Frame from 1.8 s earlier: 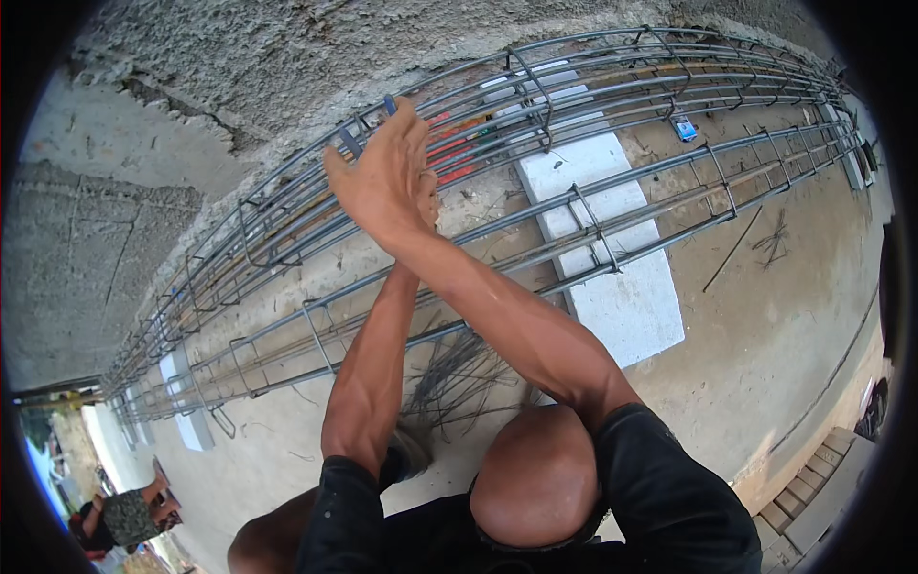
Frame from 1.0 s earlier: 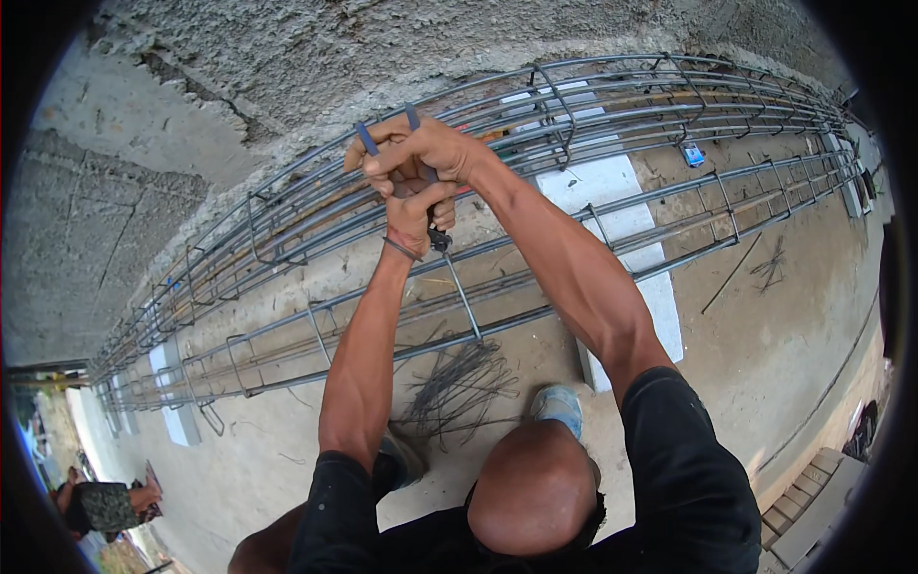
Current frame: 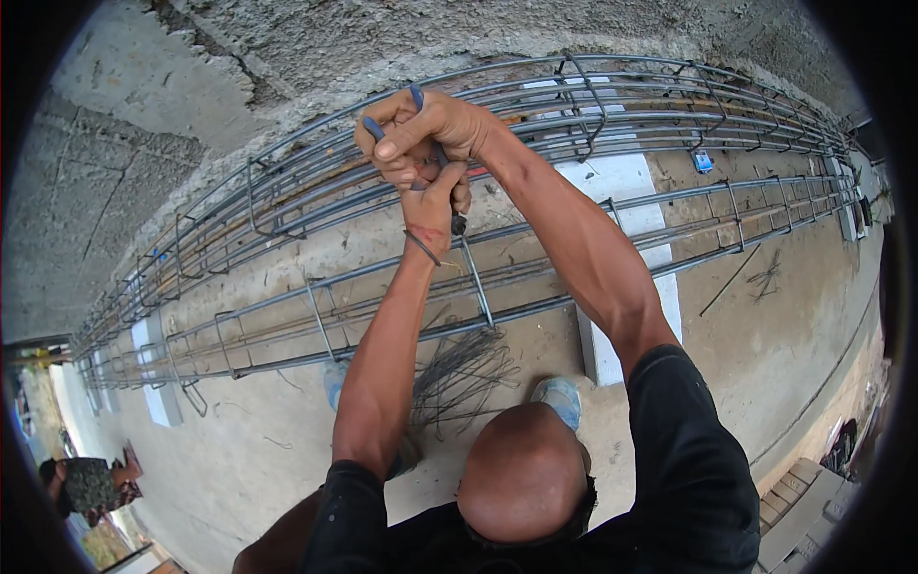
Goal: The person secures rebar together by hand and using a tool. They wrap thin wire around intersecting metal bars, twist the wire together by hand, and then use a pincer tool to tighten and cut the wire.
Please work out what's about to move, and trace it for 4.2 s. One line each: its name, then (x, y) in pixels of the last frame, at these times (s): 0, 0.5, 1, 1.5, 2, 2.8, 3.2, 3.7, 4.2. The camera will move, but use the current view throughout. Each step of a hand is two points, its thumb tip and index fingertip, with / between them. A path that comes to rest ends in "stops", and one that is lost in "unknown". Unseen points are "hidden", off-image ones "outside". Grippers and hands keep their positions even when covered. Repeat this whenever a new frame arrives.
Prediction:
pincers with dark blue handles: (422, 161) (350, 152) (421, 162) (346, 138) (432, 169) (476, 194) (499, 174) (682, 315) (674, 356)
left hand: (466, 169)/(460, 159) (447, 182)/(424, 173) (455, 150)/(456, 164) (435, 176)/(427, 180) (458, 155)/(438, 153) (481, 218)/(454, 215) (441, 190)/(414, 161) (453, 235)/(445, 226) (460, 226)/(443, 219)
right hand: (381, 155)/(387, 157) (317, 148)/(350, 151) (366, 140)/(392, 96) (327, 160)/(339, 139) (393, 176)/(365, 170) (454, 198)/(438, 218) (488, 73)/(446, 60) (721, 219)/(686, 203) (701, 298)/(679, 293)

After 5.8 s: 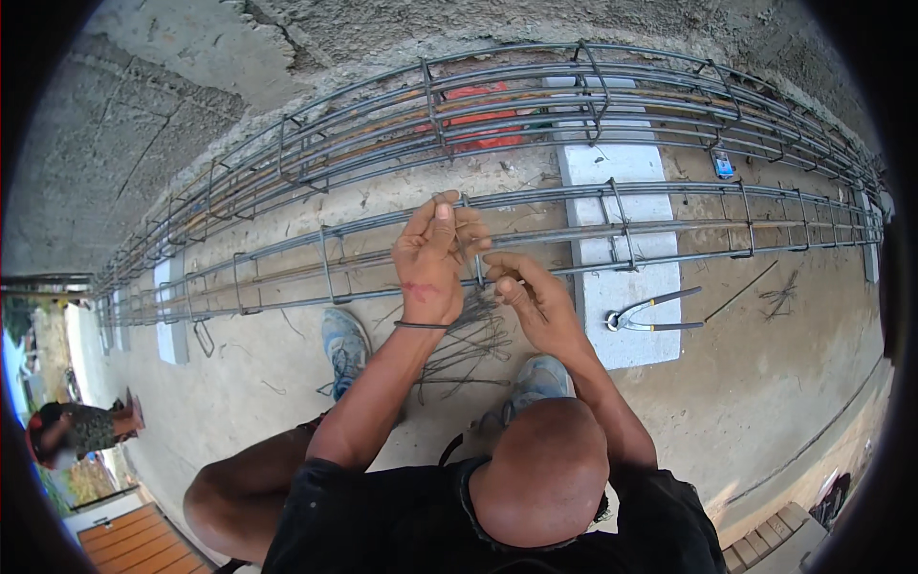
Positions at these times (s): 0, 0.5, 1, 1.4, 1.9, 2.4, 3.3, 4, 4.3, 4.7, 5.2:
thin tie wire piece: (479, 258) (530, 194) (479, 266) (535, 266) (483, 246) (475, 244) (457, 216) (481, 246) (484, 248) (483, 260) (487, 221)
left hand: (446, 207)/(456, 199) (474, 224)/(491, 234) (457, 231)/(486, 239) (452, 235)/(463, 232) (469, 229)/(457, 240) (478, 250)/(478, 245) (472, 226)/(467, 222) (485, 257)/(485, 254) (524, 272)/(499, 238) (487, 288)/(481, 270) (486, 243)/(486, 229)
right hand: (503, 286)/(492, 268) (519, 220)/(510, 220) (496, 275)/(487, 287) (574, 276)/(565, 267) (507, 280)/(505, 270) (480, 221)/(486, 221) (493, 254)/(476, 238) (478, 225)/(481, 216) (486, 248)/(499, 233) (502, 248)/(505, 240) (498, 209)/(503, 205)

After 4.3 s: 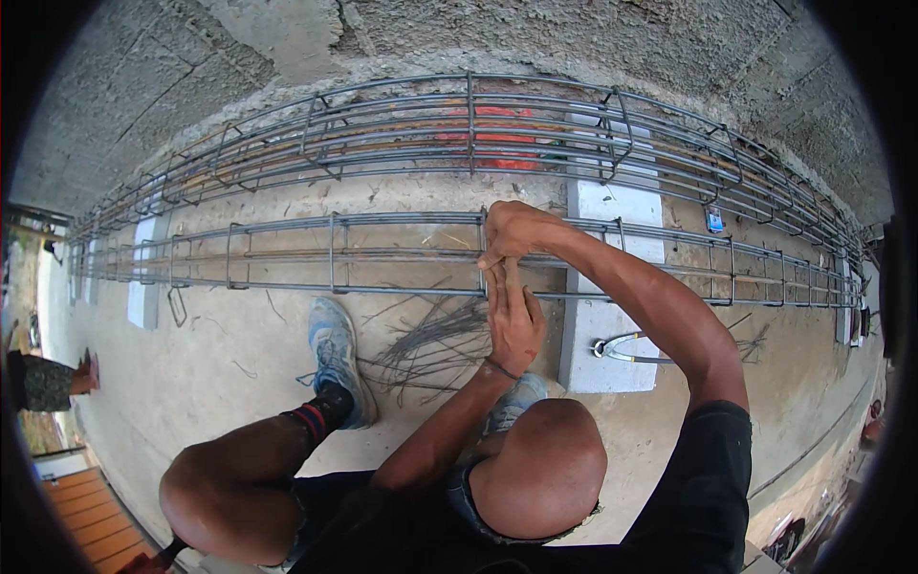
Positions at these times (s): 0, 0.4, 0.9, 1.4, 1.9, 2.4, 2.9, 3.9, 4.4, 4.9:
pincers with dark blue handles: (631, 347) (631, 347) (631, 347) (631, 347) (635, 343) (640, 356) (566, 234) (535, 248) (534, 221) (519, 224)
thin tie wire piece: (491, 263) (487, 274) (497, 237) (485, 226) (480, 228) (480, 248) (484, 239) (476, 219) stops
left hand: (525, 291)/(509, 254) (487, 300)/(484, 283) (491, 258)/(492, 245) (486, 251)/(483, 249) (495, 245)/(487, 247) (478, 232)/(476, 240) (488, 232)/(475, 247) (493, 211)/(472, 245) (495, 217)/(467, 238) (492, 214)/(484, 241)
right hand: (492, 263)/(505, 250) (507, 265)/(509, 258) (511, 228)/(515, 225) (523, 231)/(528, 218) (655, 318)/(677, 335) (686, 337)/(687, 334) (577, 233)/(575, 164) (544, 276)/(571, 179) (549, 206)/(553, 142) (551, 205)/(546, 140)

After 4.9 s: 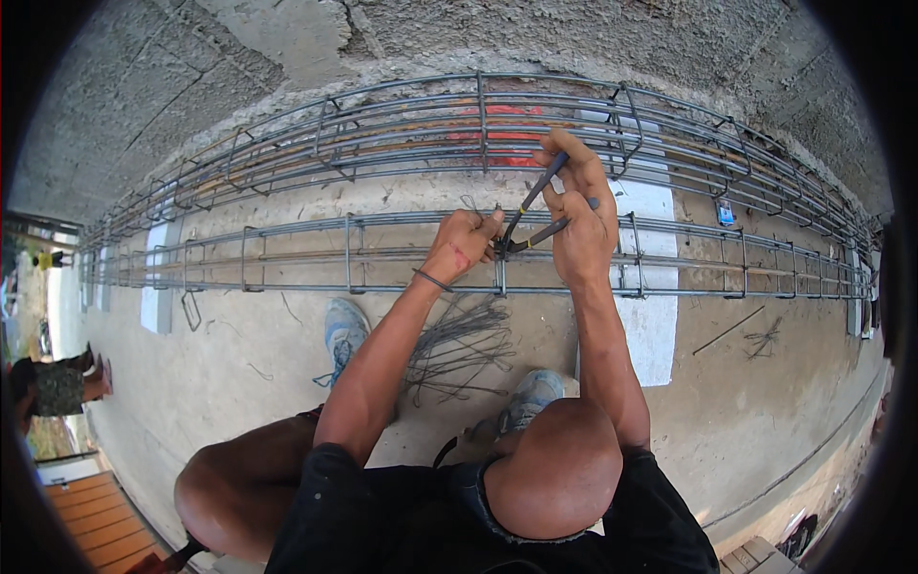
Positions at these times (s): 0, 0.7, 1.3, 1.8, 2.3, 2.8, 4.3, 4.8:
pincers with dark blue handles: (535, 218) (501, 184) (498, 148) (507, 172) (512, 200) (515, 199) (491, 180) (540, 206)
left hand: (503, 212)/(496, 239) (530, 221)/(526, 220) (541, 204)/(528, 194) (515, 191)/(516, 193) (517, 237)/(478, 216) (505, 216)/(481, 198) (482, 202)/(489, 201) (517, 250)/(484, 235)
right hand: (563, 201)/(555, 137) (480, 138)/(474, 149) (420, 144)/(477, 123) (452, 177)/(450, 189) (427, 196)/(435, 200) (439, 167)/(503, 132) (395, 218)/(394, 172) (460, 234)/(425, 224)

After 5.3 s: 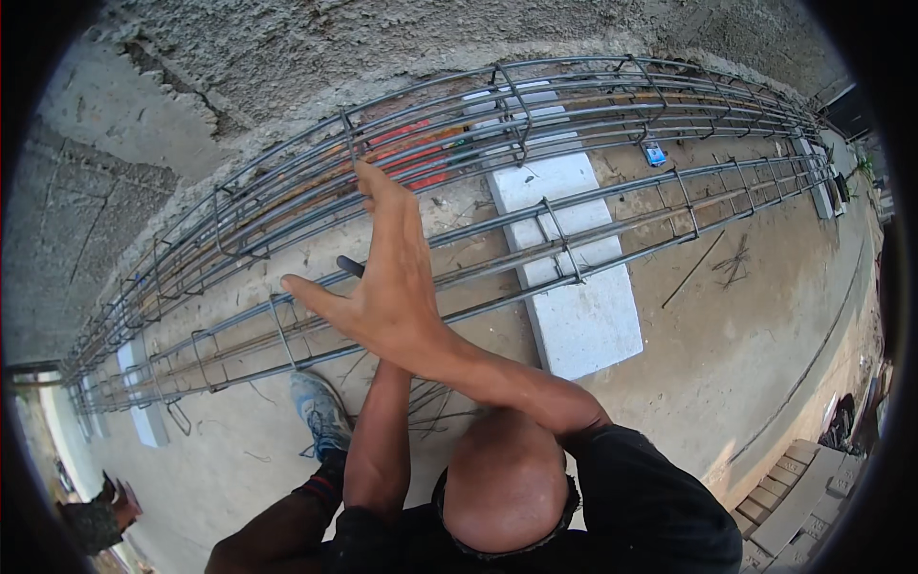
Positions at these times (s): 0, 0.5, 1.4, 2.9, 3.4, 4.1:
pincers with dark blue handles: (361, 273) (399, 308) (485, 273) (241, 457) (354, 464) (350, 474)
left hand: (391, 243)/(403, 246) (456, 315)/(426, 319) (433, 319)/(438, 296) (369, 369)/(393, 373) (368, 370)/(370, 367) (396, 377)/(397, 369)
right hand: (298, 271)/(350, 173) (356, 350)/(349, 336) (540, 182)/(528, 161) (512, 355)/(465, 317) (572, 353)/(534, 329) (480, 376)/(475, 374)

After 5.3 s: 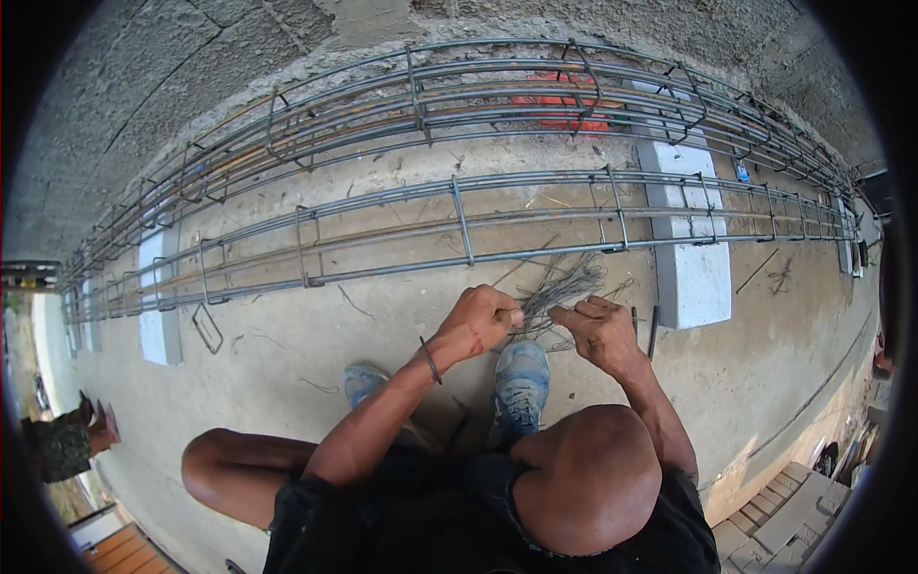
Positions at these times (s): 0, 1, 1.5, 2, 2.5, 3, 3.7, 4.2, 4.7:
thin tie wire piece: (535, 316) (522, 286) (455, 186) (452, 177) (447, 172) (447, 171) (459, 186) (469, 182) (452, 182)
left hand: (526, 318)/(522, 319) (497, 282)/(500, 276) (444, 172)/(429, 190) (446, 170)/(442, 169) (454, 174)/(448, 174) (454, 156)/(452, 166) (474, 189)/(470, 182) (486, 202)/(477, 185) (451, 190)/(449, 182)
right hand: (577, 325)/(559, 310) (552, 293)/(547, 288) (476, 198)/(476, 200) (471, 181)/(474, 181) (439, 152)/(445, 146) (447, 152)/(450, 131) (454, 167)/(459, 162) (462, 181)/(469, 174) (481, 177)/(479, 169)

